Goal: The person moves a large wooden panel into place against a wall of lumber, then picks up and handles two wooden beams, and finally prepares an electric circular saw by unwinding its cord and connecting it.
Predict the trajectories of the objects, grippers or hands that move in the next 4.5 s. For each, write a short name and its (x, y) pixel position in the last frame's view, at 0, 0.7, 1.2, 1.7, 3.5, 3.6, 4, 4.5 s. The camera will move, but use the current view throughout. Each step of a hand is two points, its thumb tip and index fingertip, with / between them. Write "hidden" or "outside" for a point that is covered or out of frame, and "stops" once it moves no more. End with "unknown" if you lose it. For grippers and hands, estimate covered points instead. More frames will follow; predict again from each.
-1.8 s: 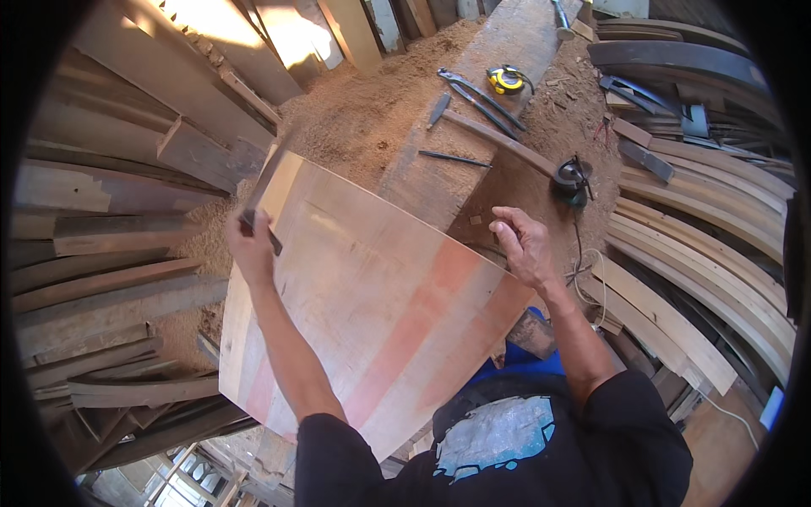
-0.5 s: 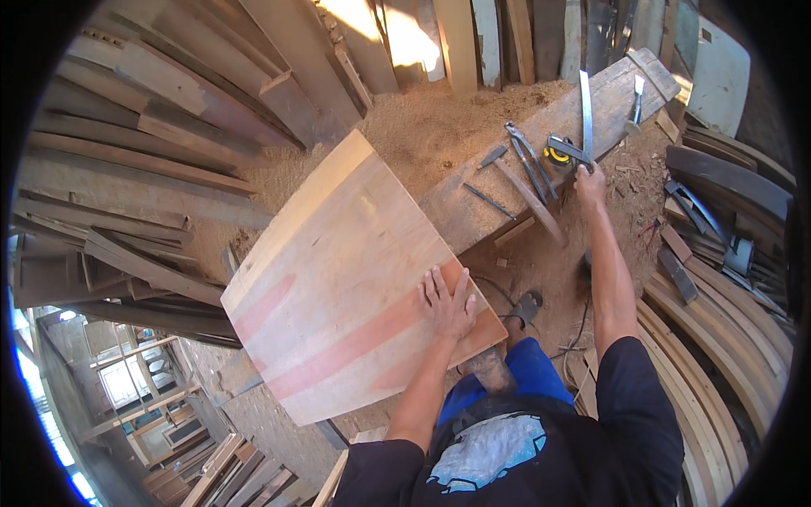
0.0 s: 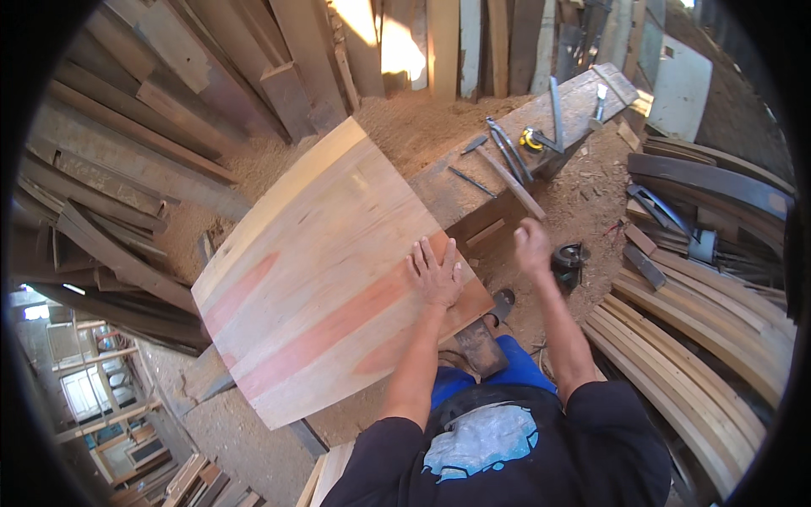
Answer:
large wooden panel with reddish stripes: (332, 281) (332, 281) (314, 271) (326, 277) (180, 477) (186, 501) outside outside
left hand: (458, 265)/(449, 239) (382, 400)/(382, 396) (342, 377)/(350, 376) (338, 382)/(345, 371) outside outside outside outside
right hand: (520, 230)/(525, 220) (422, 340)/(429, 305) (425, 330)/(432, 285) (351, 253)/(360, 234) unknown

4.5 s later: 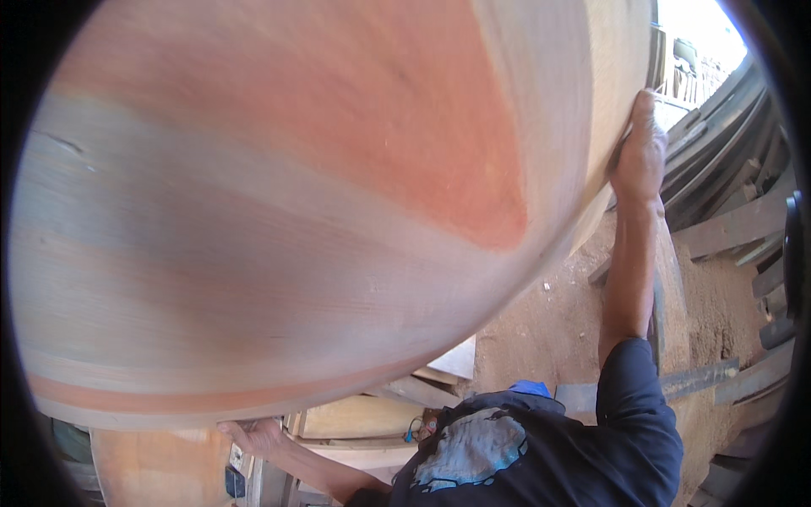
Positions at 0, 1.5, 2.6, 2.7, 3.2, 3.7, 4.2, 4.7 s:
large wooden panel with reddish stripes: (272, 196) (315, 105) (288, 163) (304, 143) (292, 99) (280, 125) (271, 128) (281, 131)
left hand: (217, 430)/(207, 401) (370, 401)/(349, 409) (382, 357)/(371, 348) (375, 335)/(372, 333) (333, 269)/(335, 267) (353, 295)/(357, 288) (351, 299)/(356, 290) (352, 317)/(361, 323)
right hand: (649, 95)/(609, 96) (433, 104)/(430, 124) (402, 49)/(393, 56) (412, 35)/(401, 42) (410, 11)/(399, 14) (384, 28)/(372, 33) (356, 39)/(346, 45) (338, 50)/(333, 58)

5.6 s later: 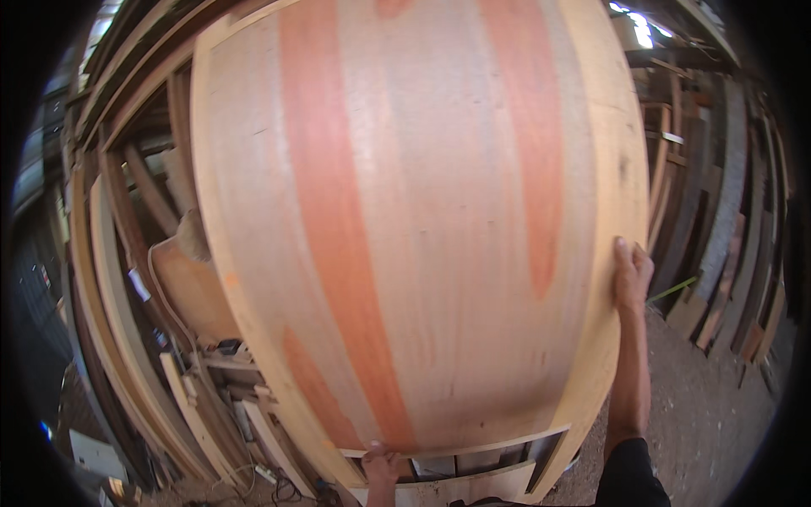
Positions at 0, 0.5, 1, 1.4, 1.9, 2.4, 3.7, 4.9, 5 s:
large wooden panel with reddish stripes: (424, 215) (443, 217) (466, 216) (484, 208) (471, 219) (474, 247) (477, 210) (487, 266) (486, 267)
left hand: (371, 442)/(381, 443) (401, 442)/(403, 442) (409, 442)/(409, 441) (416, 442)/(418, 442) (416, 448)/(418, 448) (419, 445)/(422, 447) (425, 449)/(426, 451) stops
right hand: (621, 240)/(615, 243) (623, 242)/(639, 233) (629, 238)/(646, 229) (640, 223)/(652, 216) (646, 220)/(652, 215) (645, 207)/(650, 203) (645, 210)/(648, 209) (654, 193)/(659, 192) (655, 192)/(660, 191)

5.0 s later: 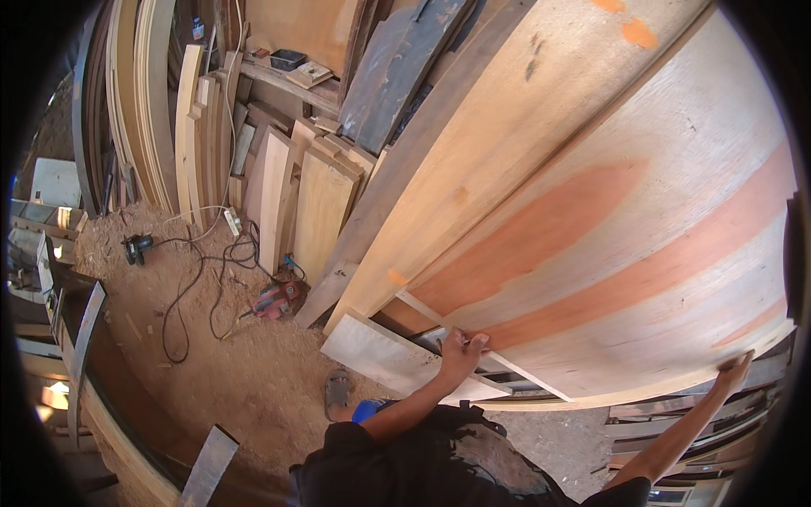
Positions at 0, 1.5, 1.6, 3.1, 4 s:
large wooden panel with reddish stripes: (678, 241) (704, 199) (701, 198) (696, 266) (707, 158)
left hand: (484, 334)/(476, 332) (467, 327)/(461, 323) (466, 328)/(460, 325) (503, 349)/(495, 341) (469, 330)/(465, 326)
right hand: (753, 352)/(750, 350) (745, 347)/(740, 350) (745, 346)/(740, 349) (729, 350)/(723, 351) (723, 357)/(737, 353)

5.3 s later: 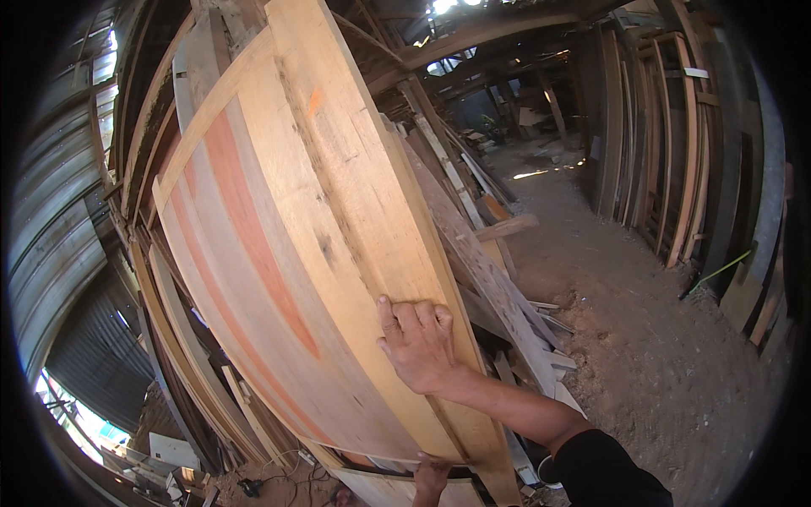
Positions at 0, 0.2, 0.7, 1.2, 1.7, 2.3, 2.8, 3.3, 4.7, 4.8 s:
large wooden panel with reddish stripes: (272, 292) (269, 293) (294, 335) (302, 337) (280, 303) (284, 295) (293, 298) (317, 285) (346, 270) (347, 265)
left hand: (438, 458)/(435, 452) (421, 456)/(431, 454) (417, 452)/(432, 455) (423, 456)/(437, 456) (429, 456)/(440, 462) (430, 448)/(439, 450) (437, 450)/(446, 448) (387, 442)/(401, 445) (347, 439)/(359, 439) (350, 440)/(363, 439)
right hand: (387, 342)/(385, 301) (394, 352)/(390, 308) (405, 330)/(392, 299) (409, 329)/(395, 301) (406, 349)/(394, 305) (409, 345)/(396, 299) (402, 352)/(414, 311) (428, 341)/(441, 316) (426, 346)/(434, 329) (418, 345)/(434, 328)

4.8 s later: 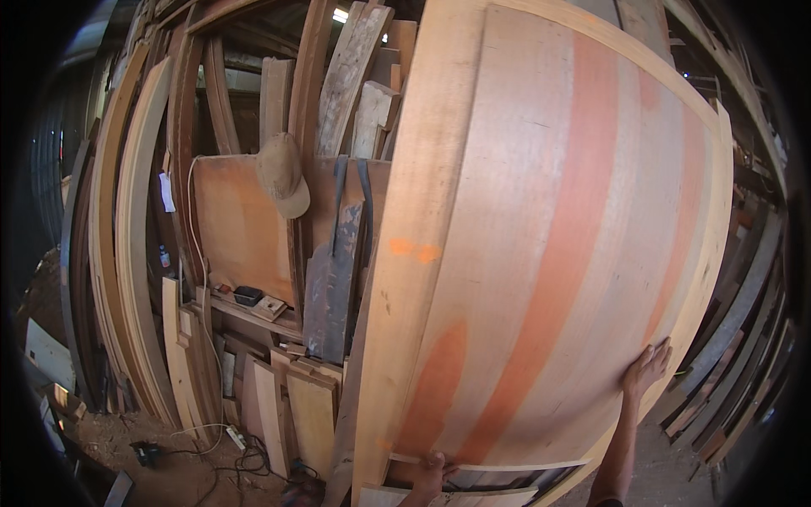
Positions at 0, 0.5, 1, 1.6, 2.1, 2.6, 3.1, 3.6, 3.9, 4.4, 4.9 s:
large wooden panel with reddish stripes: (583, 260) (625, 278) (593, 263) (597, 261) (603, 261) (600, 257) (602, 261) (606, 261) (598, 260) (588, 321) (579, 321)
left hand: (439, 454)/(441, 451) (474, 468)/(474, 467) (453, 462)/(446, 457) (445, 460)/(441, 458) (447, 460)/(445, 458) (445, 460)/(443, 459) (444, 461)/(441, 461) (448, 461)/(447, 458) (445, 466)/(443, 461) (448, 459)/(451, 460) (445, 457)/(443, 454)
right hand: (651, 347)/(669, 337) (677, 363)/(692, 354) (686, 312)/(698, 313) (699, 302)/(704, 308) (702, 300)/(707, 306) (700, 301)/(705, 307) (699, 301)/(705, 308) (702, 299)/(705, 306) (698, 302)/(703, 308) (707, 292)/(703, 307) (708, 290)/(706, 298)

